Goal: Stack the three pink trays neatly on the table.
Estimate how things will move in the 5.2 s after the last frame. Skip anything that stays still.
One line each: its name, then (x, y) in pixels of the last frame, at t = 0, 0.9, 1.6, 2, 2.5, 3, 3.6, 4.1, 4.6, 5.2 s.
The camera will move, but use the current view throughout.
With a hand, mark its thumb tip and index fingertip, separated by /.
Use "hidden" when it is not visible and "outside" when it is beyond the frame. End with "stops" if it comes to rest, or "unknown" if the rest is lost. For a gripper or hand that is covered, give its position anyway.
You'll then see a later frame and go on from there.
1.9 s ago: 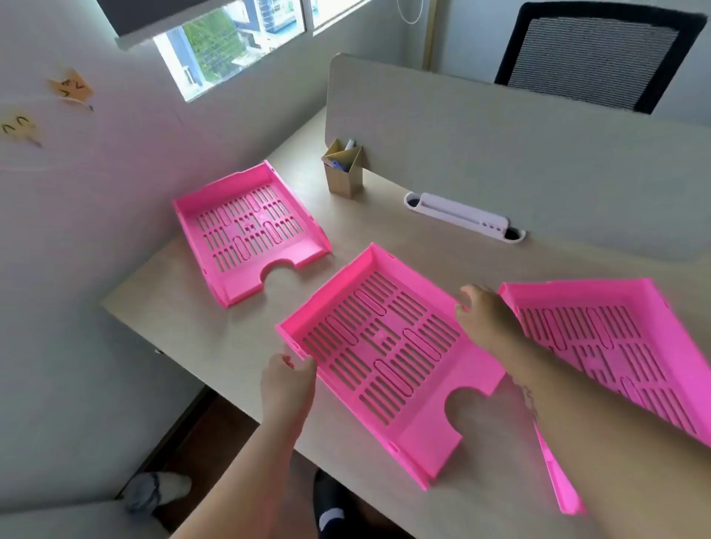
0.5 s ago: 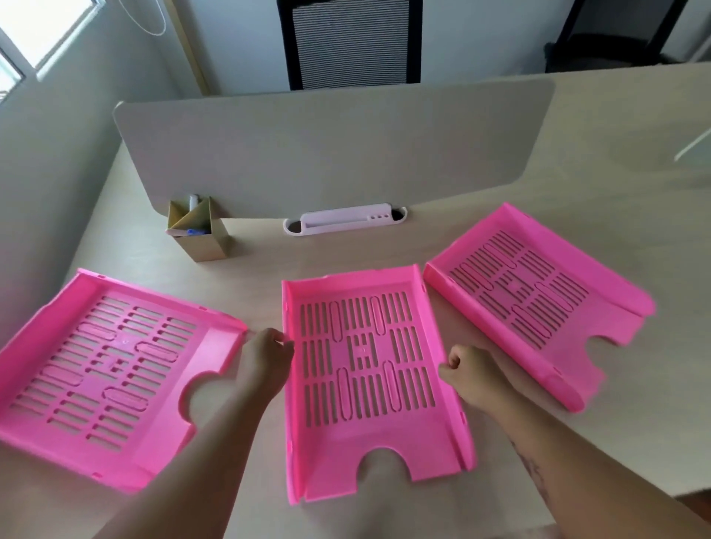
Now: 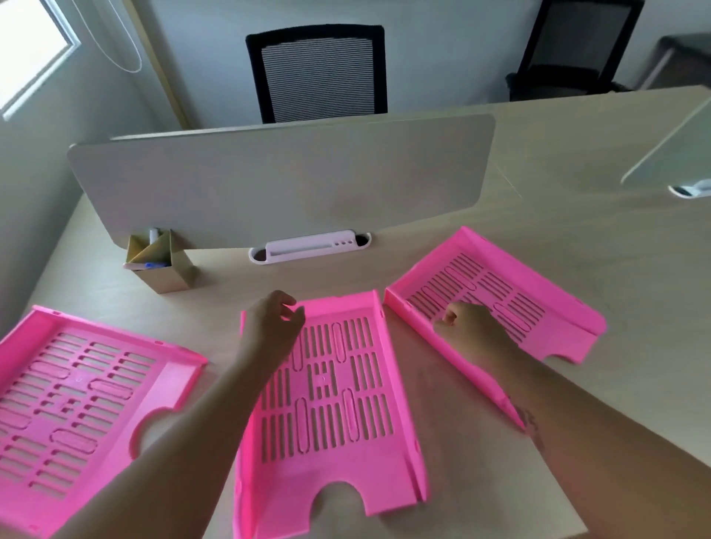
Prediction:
pink plastic letter tray: (494, 311) (492, 318) (387, 356) (325, 378) (322, 380) (321, 380) (316, 377) (316, 360) (320, 343) (330, 351)
left hand: (299, 307)/(295, 303) (451, 343)/(448, 347) (302, 347)/(294, 341) (227, 389)/(234, 382) (225, 387)/(237, 393) (223, 389)/(237, 399) (221, 430)/(255, 450) (241, 456)/(258, 456) (259, 459)/(272, 458) (181, 467)/(158, 460)
right hand: (437, 322)/(449, 330) (542, 273)/(536, 276) (470, 321)/(473, 333) (405, 354)/(400, 362) (396, 353)/(390, 364) (391, 349)/(394, 338) (397, 386)/(392, 374) (398, 410)/(393, 406) (415, 404)/(410, 382) (335, 356)/(345, 314)

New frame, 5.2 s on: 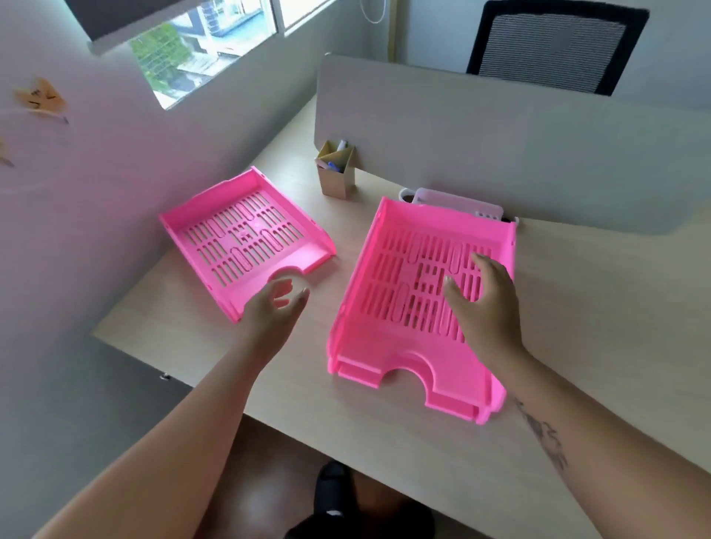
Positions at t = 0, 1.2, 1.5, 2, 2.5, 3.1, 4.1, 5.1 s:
pink plastic letter tray: (247, 239) (243, 234) (237, 232) (236, 192) (380, 203) (423, 256) (437, 269) (434, 274)
left hand: (309, 290)/(294, 283) (194, 253)/(195, 247) (178, 248)/(183, 253) (160, 189)/(169, 194) (294, 177)/(301, 188) (346, 223)/(343, 233) (368, 227)/(386, 246) (349, 320)/(359, 325)
right hand: (449, 277)/(472, 254) (291, 206)/(293, 201) (293, 199)/(293, 199) (305, 161)/(305, 157) (480, 175)/(476, 172) (509, 256)/(513, 242) (526, 275)/(527, 261) (486, 358)/(489, 351)

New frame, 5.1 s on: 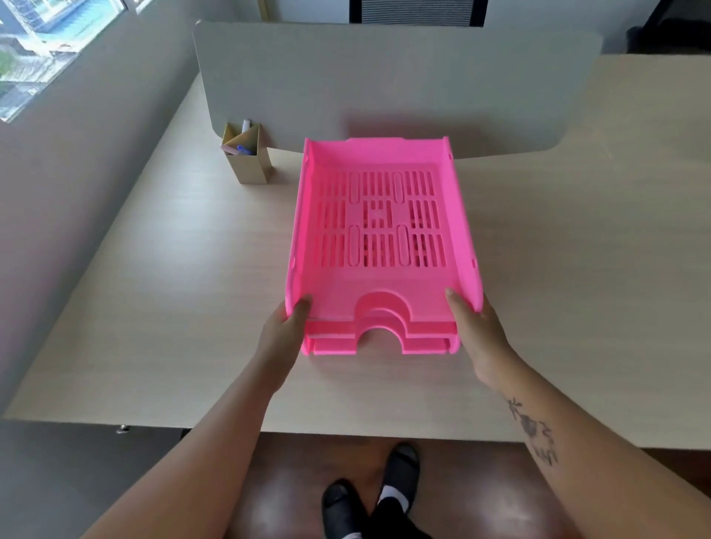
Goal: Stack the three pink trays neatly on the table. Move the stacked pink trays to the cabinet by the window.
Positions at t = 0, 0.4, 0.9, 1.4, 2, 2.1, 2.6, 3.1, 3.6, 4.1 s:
pink plastic letter tray: (380, 272) (380, 272) (376, 275) (378, 278) (355, 263) (335, 263) outside hidden hidden hidden
pink plastic letter tray: (380, 251) (380, 251) (378, 244) (377, 245) (337, 220) (308, 216) outside hidden hidden hidden
pink plastic letter tray: (379, 228) (376, 232) (376, 229) (378, 229) (340, 192) (309, 185) hidden hidden hidden hidden
left hand: (311, 297)/(321, 301) (326, 330)/(321, 314) (308, 320)/(315, 311) (305, 315)/(317, 306) (263, 328)/(283, 316) (239, 346)/(261, 331) unknown
right hand: (446, 290)/(446, 284) (436, 306)/(444, 292) (435, 319)/(433, 309) (445, 316)/(441, 306) (448, 282)/(437, 269) (439, 272)/(425, 261) outside unknown

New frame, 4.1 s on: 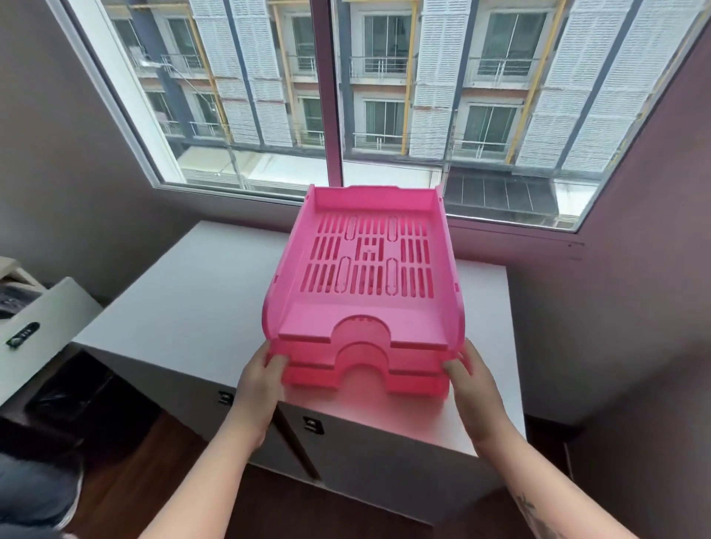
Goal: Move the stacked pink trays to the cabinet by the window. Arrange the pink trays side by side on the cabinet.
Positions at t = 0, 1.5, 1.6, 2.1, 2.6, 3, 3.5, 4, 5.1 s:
pink plastic letter tray: (366, 318) (313, 289) stops
pink plastic letter tray: (367, 292) (372, 288) (372, 288) (372, 288) (372, 288) (349, 289) (324, 268) (445, 295) (449, 320)
pink plastic letter tray: (369, 262) (164, 266) (170, 276) stops
left hand: (284, 352)/(303, 341) (50, 309)/(60, 296) (60, 320)/(70, 306) (25, 261)/(34, 264) (272, 273)/(272, 269) (267, 293)/(270, 305) (238, 260)/(234, 277) (356, 278)/(345, 283) (379, 339)/(357, 319)
right hand: (444, 362)/(438, 325) (193, 297)/(201, 265) (194, 307)/(204, 274) (195, 272)/(214, 250) (396, 274)/(414, 261) (404, 323)/(419, 288) (371, 302)/(384, 274) (518, 358)/(523, 319) (520, 396)/(520, 373)

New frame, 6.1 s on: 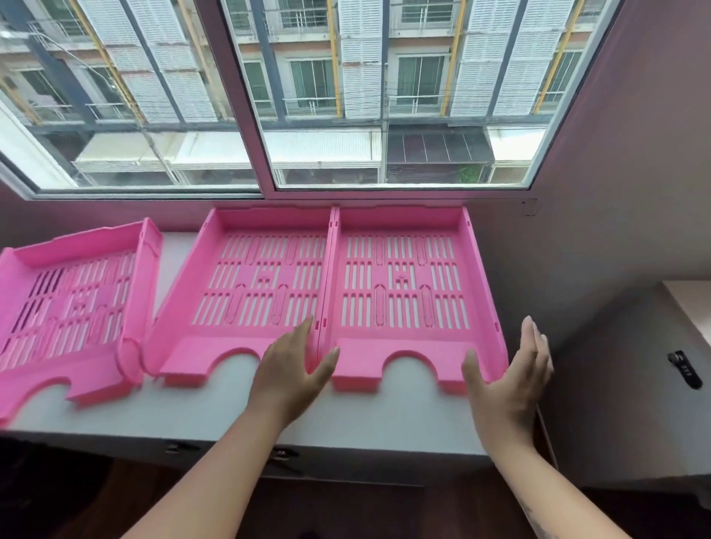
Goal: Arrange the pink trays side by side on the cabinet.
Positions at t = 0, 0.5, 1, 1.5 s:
pink plastic letter tray: (72, 317) (72, 317) (95, 298) (91, 289)
left hand: (339, 348)/(311, 313) (160, 327)/(121, 312) (142, 320)/(151, 306) (165, 325)/(156, 300)
right hand: (472, 351)/(525, 319) (302, 331)/(338, 289) (315, 330)/(339, 300) (297, 332)/(336, 297)

